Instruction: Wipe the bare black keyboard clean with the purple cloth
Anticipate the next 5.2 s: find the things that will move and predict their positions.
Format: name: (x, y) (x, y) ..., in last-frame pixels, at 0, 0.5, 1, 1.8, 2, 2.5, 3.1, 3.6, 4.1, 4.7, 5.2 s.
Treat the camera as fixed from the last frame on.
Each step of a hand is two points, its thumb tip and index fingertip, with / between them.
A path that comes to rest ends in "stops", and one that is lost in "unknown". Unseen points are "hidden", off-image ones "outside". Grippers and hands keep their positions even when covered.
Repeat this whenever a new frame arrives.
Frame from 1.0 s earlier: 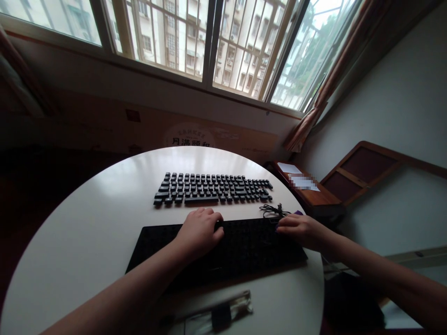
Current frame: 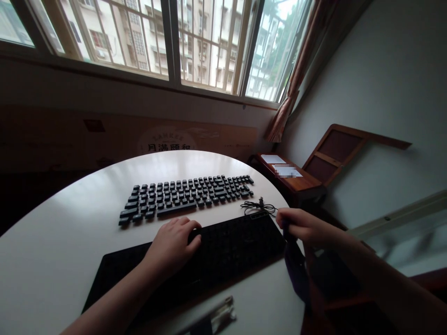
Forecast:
right hand: (289, 231)/(286, 232) (268, 222)/(261, 213) (265, 221)/(259, 214) (264, 220)/(257, 214) (264, 220)/(256, 213) (284, 221)/(285, 221) (270, 220)/(263, 210) (267, 219)/(261, 212) (269, 224)/(259, 212) (279, 209)/(275, 210) (289, 207)/(286, 209)

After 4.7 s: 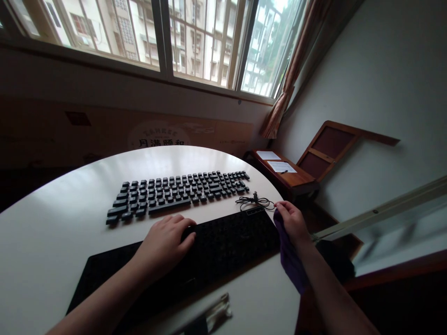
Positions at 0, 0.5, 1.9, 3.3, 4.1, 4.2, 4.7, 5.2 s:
purple cloth: (290, 253) (290, 254) hidden (286, 231) (313, 228) (310, 235) (291, 227) (266, 218)
left hand: (194, 233)/(195, 227) (196, 233)/(194, 227) (110, 243)/(84, 248) (121, 254)/(114, 255) (123, 254)/(118, 253) (123, 254)/(117, 253) (119, 259)/(117, 254) (120, 263)/(118, 256)
right hand: (275, 204)/(270, 205) (284, 203)/(281, 205) unknown

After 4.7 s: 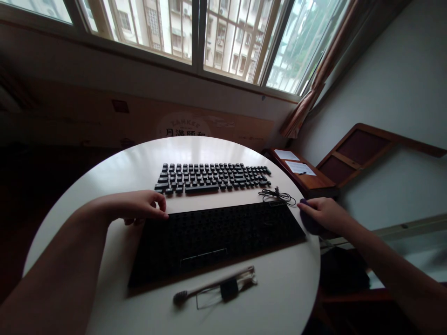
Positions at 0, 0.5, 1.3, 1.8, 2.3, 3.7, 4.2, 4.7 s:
purple cloth: (312, 221) (288, 209) (227, 222) (193, 227) (174, 231) (172, 238) (227, 240) (290, 243)
left hand: (166, 221)/(162, 218) (168, 223)/(164, 219) (169, 228)/(164, 224) (168, 228)/(165, 226) (164, 231)/(168, 224) stops
right hand: (300, 204)/(307, 215) (283, 213)/(287, 220) (200, 232)/(206, 241) (145, 251)/(151, 258) (155, 253)/(160, 263) (172, 251)/(166, 259) unknown

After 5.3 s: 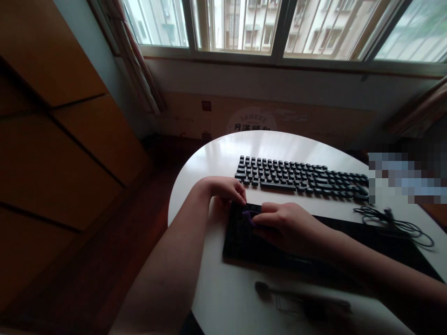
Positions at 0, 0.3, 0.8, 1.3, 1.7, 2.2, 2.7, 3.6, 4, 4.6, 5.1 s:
purple cloth: (250, 219) (285, 216) (242, 211) (254, 214) (248, 221) (273, 216) (268, 198) (279, 218) (252, 222) (289, 191) (325, 220)
right hand: (257, 231)/(254, 230) (243, 222)/(246, 229) (250, 217)/(249, 223) (262, 226)/(261, 231) (254, 226)/(251, 230) (254, 225)/(250, 227) (273, 208)/(272, 213) (263, 228)/(256, 234) (265, 226)/(257, 226) (299, 199)/(289, 203) (278, 227)/(269, 225)

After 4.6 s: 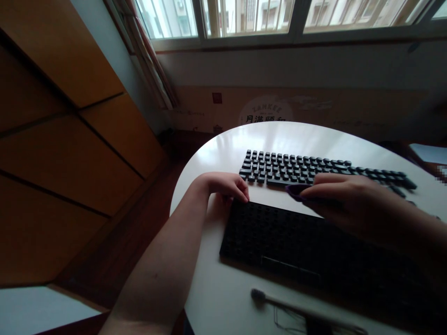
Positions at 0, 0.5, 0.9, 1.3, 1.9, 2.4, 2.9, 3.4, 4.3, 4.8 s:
purple cloth: (296, 192) (338, 228) (334, 226) (332, 225) (351, 228) (339, 219) (335, 217) (339, 221) (297, 220) (361, 235)
left hand: (247, 206)/(246, 204) (248, 206)/(246, 204) (248, 206)/(246, 203) (248, 205)/(246, 203) (248, 203)/(244, 202) (247, 204)/(245, 203) (247, 205)/(244, 203) (246, 205)/(244, 202) (259, 195)/(241, 193) (258, 193)/(239, 191)
right hand: (307, 202)/(295, 205) (281, 231)/(271, 228) (274, 229)/(266, 231) (273, 228)/(264, 228) (287, 221)/(277, 220) (286, 234)/(277, 229) (278, 233)/(273, 236) (279, 232)/(271, 233) (304, 224)/(298, 227) (290, 235)/(286, 233)

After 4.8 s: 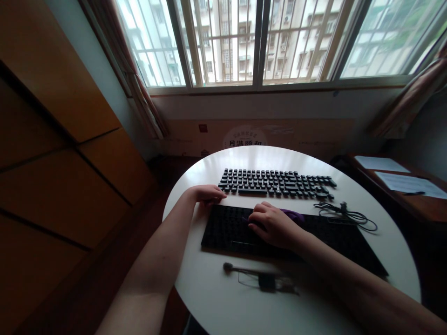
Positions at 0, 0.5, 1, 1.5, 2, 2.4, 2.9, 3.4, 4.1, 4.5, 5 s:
purple cloth: (291, 217) (291, 216) (291, 215) (288, 209) (284, 206) (285, 209) (265, 201) (284, 205) (283, 207) (268, 204) (282, 211)
left hand: (230, 199)/(218, 200) (232, 198)/(218, 202) (232, 199)/(220, 201) (255, 206)/(248, 207) (246, 208)/(246, 209) (245, 213)/(247, 212) stops
right hand: (251, 225)/(249, 224) (249, 224)/(247, 226) (252, 221)/(250, 223) (256, 220)/(253, 221) (252, 218)/(249, 220) (251, 227)/(247, 225) (270, 206)/(264, 204) (257, 219)/(254, 222) (260, 225)/(252, 228) (271, 213)/(266, 214) (251, 231)/(244, 234)

